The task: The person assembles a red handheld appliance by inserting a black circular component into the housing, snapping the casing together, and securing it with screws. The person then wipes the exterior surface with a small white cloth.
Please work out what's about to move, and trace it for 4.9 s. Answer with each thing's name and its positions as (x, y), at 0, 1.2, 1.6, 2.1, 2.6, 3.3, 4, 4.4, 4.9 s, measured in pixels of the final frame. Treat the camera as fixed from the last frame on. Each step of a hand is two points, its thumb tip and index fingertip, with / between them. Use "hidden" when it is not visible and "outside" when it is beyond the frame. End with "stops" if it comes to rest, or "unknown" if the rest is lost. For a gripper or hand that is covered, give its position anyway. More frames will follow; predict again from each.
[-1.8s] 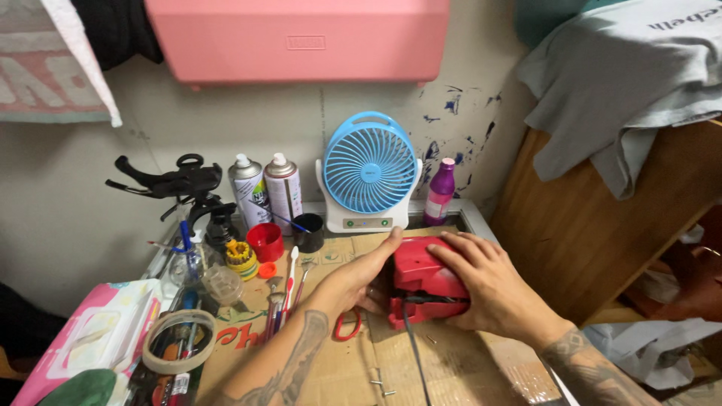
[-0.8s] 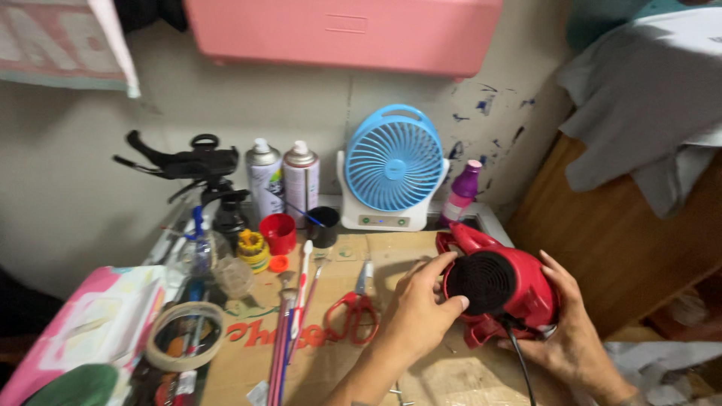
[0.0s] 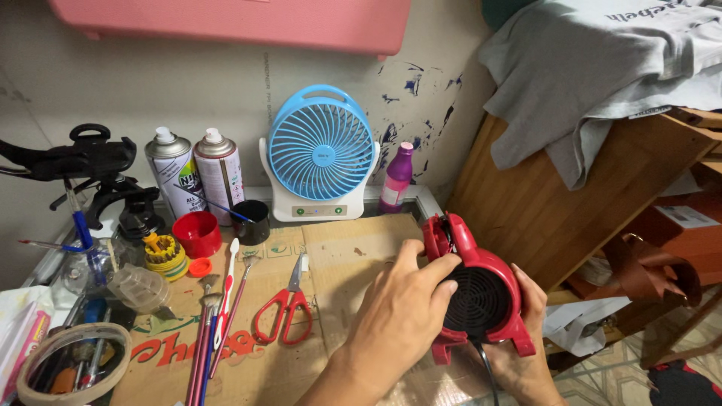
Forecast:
red handheld appliance housing: (479, 289) (488, 287) (491, 282) (486, 285) (495, 279) (499, 279) (474, 285) (448, 296) (439, 299)
black circular grille: (475, 300) (479, 293) (487, 290) (476, 295) (486, 287) (495, 286) (475, 291) (434, 314) (418, 319)
left hand: (452, 287)/(455, 261) (467, 265)/(464, 257) (463, 272)/(469, 263) (467, 263)/(464, 256) (473, 254)/(471, 249) (489, 267)/(478, 247) (456, 300)/(433, 239) (400, 299)/(388, 276) (391, 300)/(392, 280)
right hand: (466, 329)/(521, 272) (497, 312)/(517, 262) (515, 292)/(501, 264) (529, 282)/(505, 262) (531, 286)/(502, 261) (532, 284)/(500, 263) (538, 309)/(517, 269) (469, 313)/(466, 261) (461, 324)/(464, 268)

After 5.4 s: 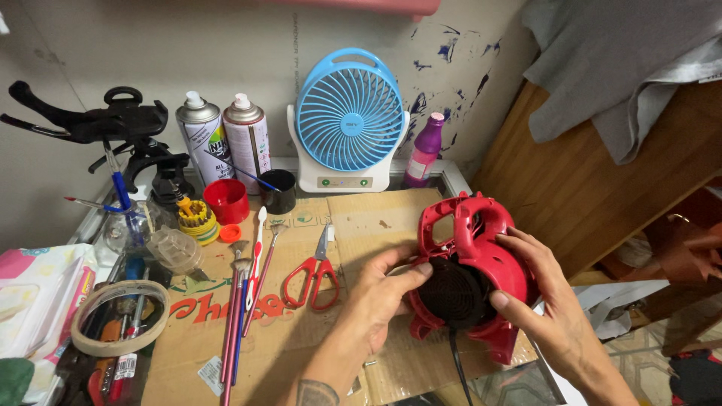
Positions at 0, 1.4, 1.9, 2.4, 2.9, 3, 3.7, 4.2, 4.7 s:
red handheld appliance housing: (474, 273) (456, 280) (455, 276) (461, 281) (458, 273) (458, 271) (465, 267) stops
black circular grille: (452, 292) (417, 301) (425, 294) (433, 299) (417, 284) (418, 281) (415, 286) (424, 289) (416, 285)
left hand: (424, 268)/(424, 252) (442, 320)/(424, 314) (449, 322)/(435, 303) (452, 320)/(432, 284) (435, 320)/(419, 283) (430, 310)/(415, 276) (418, 323)/(402, 253) (425, 325)/(423, 247) (416, 321)/(417, 245)
right hand: (496, 296)/(500, 241) (463, 318)/(487, 254) (462, 315)/(486, 251) (465, 316)/(491, 253) (471, 316)/(494, 250) (471, 312)/(494, 248) (465, 300)/(493, 241) stops

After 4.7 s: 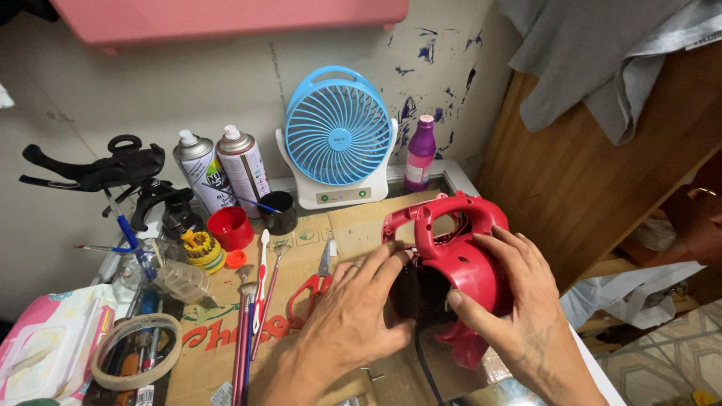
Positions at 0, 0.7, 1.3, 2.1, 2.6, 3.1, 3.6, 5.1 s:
red handheld appliance housing: (453, 271) (453, 270) (452, 274) (447, 274) (445, 272) (475, 256) (510, 244) (495, 244)
black circular grille: (405, 291) (405, 291) (403, 298) (404, 292) (418, 293) (456, 271) (492, 253) (483, 255)
left hand: (408, 327)/(402, 251) (413, 324)/(399, 250) (409, 329)/(402, 260) (379, 262)/(387, 270) (396, 280)/(397, 262) (452, 268)/(429, 235) (491, 252)/(463, 215) (482, 255)/(450, 216)
right hand: (454, 300)/(481, 239) (453, 300)/(479, 239) (452, 303)/(478, 240) (444, 302)/(473, 241) (444, 298)/(470, 239) (516, 255)/(509, 220) (558, 238)/(530, 214) (530, 234)/(510, 210)

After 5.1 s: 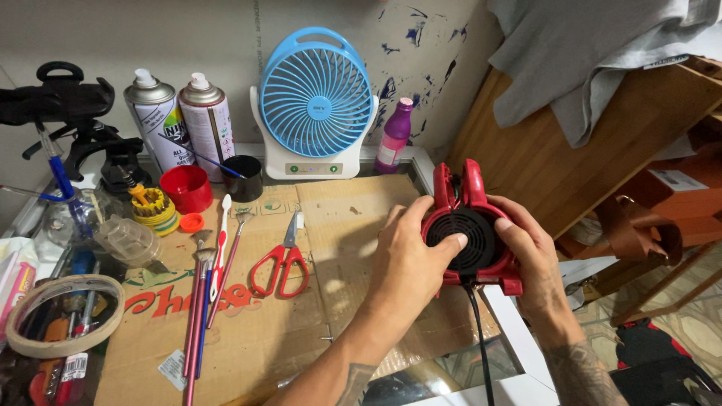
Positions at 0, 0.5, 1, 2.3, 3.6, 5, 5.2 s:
red handheld appliance housing: (472, 230) (467, 230) (484, 241) (461, 247) (419, 256) (398, 237) (387, 234)
black circular grille: (461, 239) (463, 240) (480, 253) (459, 260) hidden hidden hidden
left hand: (462, 239)/(433, 200) (464, 241)/(436, 202) (483, 261)/(453, 214) (438, 261)/(422, 240) (391, 294)/(377, 231) (369, 229)/(348, 230) (354, 214)/(359, 232)
right hand: (504, 223)/(486, 201) (500, 219)/(480, 199) (532, 224)/(494, 209) (507, 237)/(480, 217) (462, 302)/(440, 212) (441, 207)/(415, 225) (430, 217)/(405, 225)

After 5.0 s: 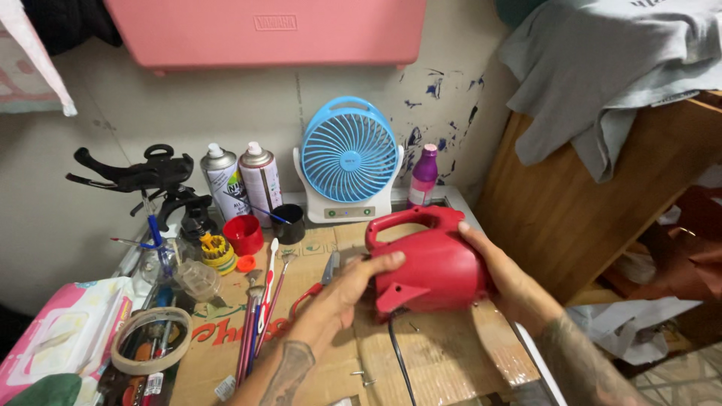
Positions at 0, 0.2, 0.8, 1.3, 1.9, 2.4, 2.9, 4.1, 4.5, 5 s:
red handheld appliance housing: (429, 265) (418, 263) (423, 259) (432, 255) (417, 254) (398, 270) (409, 265) (416, 257) (411, 261) (410, 256)
left hand: (398, 259)/(383, 260) (385, 246)/(393, 262) (394, 244)/(399, 253) (407, 299)/(397, 237) (373, 293)/(384, 231) (341, 283)/(355, 258) (343, 292)/(368, 239) (380, 290)/(377, 233) (382, 292)/(380, 231) (386, 282)/(384, 231)
right hand: (467, 235)/(447, 253) (456, 246)/(437, 253) (463, 242)/(439, 245) (464, 311)/(459, 219) (441, 319)/(503, 207) (441, 330)/(494, 228) (443, 327)/(492, 222) (445, 299)/(445, 216) (398, 243)/(414, 203) (396, 212)/(411, 197)

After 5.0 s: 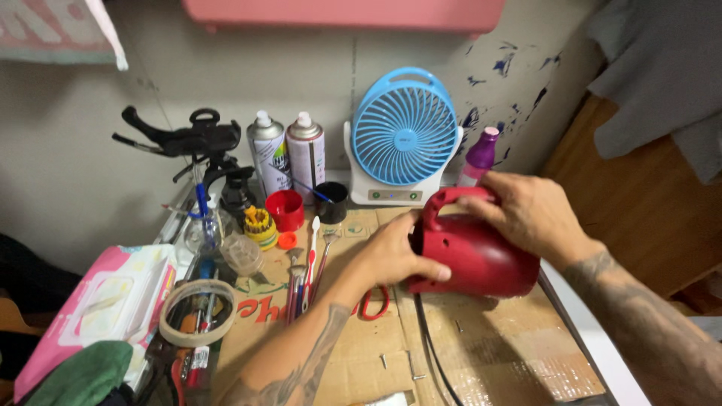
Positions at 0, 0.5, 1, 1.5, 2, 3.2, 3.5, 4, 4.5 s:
red handheld appliance housing: (474, 250) (474, 242) (479, 241) (478, 242) (489, 242) (474, 245) stops
left hand: (445, 277)/(443, 221) (447, 265)/(439, 212) (438, 294)/(437, 291) (451, 299)/(460, 299) (460, 223)/(458, 221) (253, 311)/(257, 306) (181, 335)/(183, 332) (200, 363)/(200, 347) (167, 336)/(159, 317)
right hand: (464, 201)/(479, 186) (458, 195)/(480, 181) (460, 193)/(484, 186) (461, 191)/(484, 186) (463, 188)/(490, 190) (464, 194)/(476, 181) (474, 198)/(464, 184) (482, 194)/(454, 185) (480, 200)/(457, 181)

